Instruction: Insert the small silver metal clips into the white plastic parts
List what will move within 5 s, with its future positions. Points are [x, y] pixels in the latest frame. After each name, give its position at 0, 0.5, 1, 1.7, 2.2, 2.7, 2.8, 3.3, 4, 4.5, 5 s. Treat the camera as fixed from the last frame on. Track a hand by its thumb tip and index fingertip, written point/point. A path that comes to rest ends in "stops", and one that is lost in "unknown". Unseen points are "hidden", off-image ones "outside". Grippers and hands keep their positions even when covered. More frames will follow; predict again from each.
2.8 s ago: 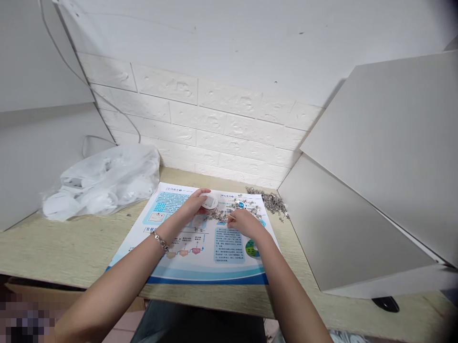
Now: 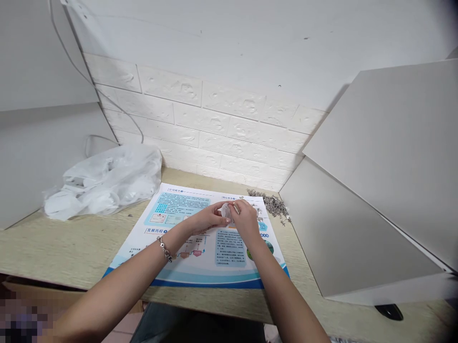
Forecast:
thin wooden stick: [236, 208] [237, 207] [237, 207] [240, 206] [235, 207] [231, 211] [231, 211] [227, 210] [243, 195] [241, 195] [238, 198]
right hand: [232, 206]/[228, 207] [233, 205]/[231, 210] [232, 205]/[230, 209] [235, 206]/[234, 209] [233, 205]/[230, 209] [230, 210]/[226, 208] [230, 211]/[225, 207] [229, 212]/[223, 205] [230, 186]/[231, 203] [231, 188]/[233, 204] [228, 192]/[232, 207]

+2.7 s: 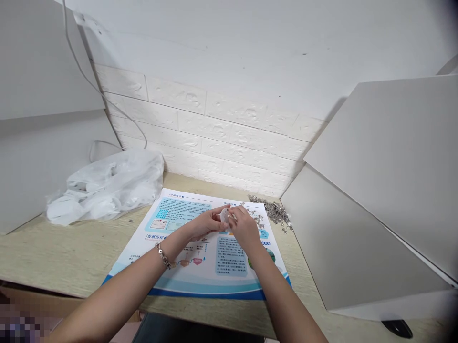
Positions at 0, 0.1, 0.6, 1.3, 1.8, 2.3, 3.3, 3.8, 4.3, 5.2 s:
thin wooden stick: [233, 217] [233, 218] [229, 217] [244, 201] [243, 202] [240, 205] [246, 207] [241, 209] [236, 211] [241, 210]
left hand: [229, 228]/[234, 207] [228, 227]/[233, 207] [228, 225]/[234, 206] [231, 222]/[237, 212] stops
right hand: [232, 217]/[227, 215] [231, 217]/[226, 214] [231, 218]/[224, 212] [232, 193]/[233, 210] [232, 195]/[234, 211] [229, 198]/[234, 213] [233, 197]/[231, 213] [232, 199]/[233, 216] [226, 203]/[232, 218] [231, 202]/[236, 217]

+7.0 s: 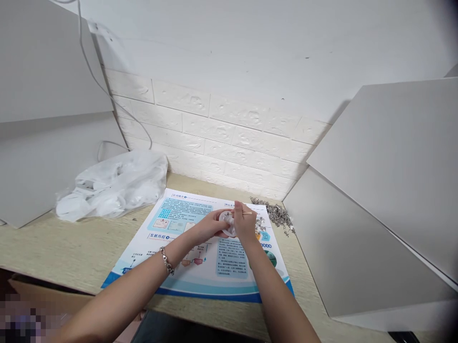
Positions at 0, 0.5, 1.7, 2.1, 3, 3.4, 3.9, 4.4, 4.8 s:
round white plastic part: [228, 223] [224, 221] [227, 211] [224, 207] [219, 206] [221, 207] [222, 207] [227, 208] [208, 197]
thin wooden stick: [245, 212] [237, 215] [240, 208] [238, 205] hidden hidden hidden hidden hidden
left hand: [233, 229]/[241, 213] [232, 227]/[238, 216] [227, 213]/[226, 198] [224, 212]/[228, 206] [222, 212]/[212, 217] [221, 212]/[219, 218] [222, 213]/[220, 219] [221, 217]/[230, 204] [216, 203]/[215, 200]
right hand: [236, 202]/[234, 216] [228, 206]/[232, 219] [231, 208]/[232, 200] [237, 209]/[233, 203] [229, 215]/[233, 223] [228, 213]/[234, 221] [229, 212]/[235, 219] [226, 209]/[233, 217] [226, 207]/[226, 211]

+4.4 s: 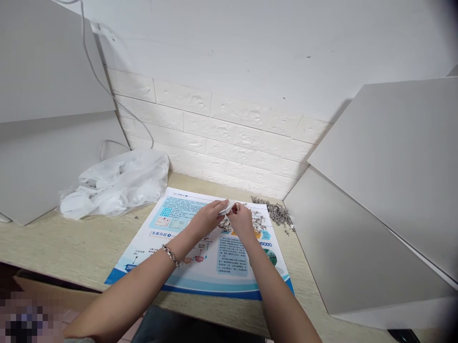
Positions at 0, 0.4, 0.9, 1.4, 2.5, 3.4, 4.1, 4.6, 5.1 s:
round white plastic part: [228, 207] [209, 196] [216, 204] [216, 205] [216, 205] [217, 205] [224, 209] [225, 207] [229, 214]
left hand: [222, 215]/[231, 203] [217, 201]/[216, 199] [219, 210]/[216, 211] [222, 212]/[221, 207] [221, 213]/[221, 208] [224, 213]/[224, 208] [223, 215]/[226, 216] [222, 212]/[224, 212] [215, 219]/[235, 214]
right hand: [227, 208]/[234, 216] [227, 206]/[227, 210] [224, 213]/[218, 204] [223, 214]/[217, 208] [222, 218]/[217, 208] [225, 213]/[219, 207] [229, 211]/[237, 219] [228, 210]/[236, 217] [252, 196]/[242, 207]

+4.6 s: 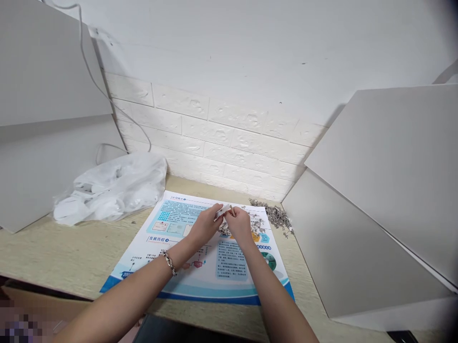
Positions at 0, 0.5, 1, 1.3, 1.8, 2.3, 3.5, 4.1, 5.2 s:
round white plastic part: [224, 211] [228, 217] [230, 223] [229, 222] [227, 220] [229, 219] [226, 221] [222, 208] [217, 203]
thin wooden stick: hidden hidden [244, 213] [244, 214] [238, 211] [243, 214] [236, 212] [234, 214] [238, 213]
left hand: [221, 215]/[223, 215] [214, 223]/[234, 217] [225, 227]/[235, 227] [223, 227]/[235, 227] [223, 225]/[231, 224] [223, 224]/[235, 223] [222, 225]/[232, 225] [226, 212]/[229, 209] [220, 209]/[220, 204]
right hand: [227, 213]/[235, 220] [251, 199]/[241, 210] [236, 202]/[231, 218] [236, 203]/[231, 218] [229, 202]/[227, 215] [237, 204]/[231, 215] [227, 203]/[228, 218] [230, 216]/[231, 224] [233, 212]/[234, 219]

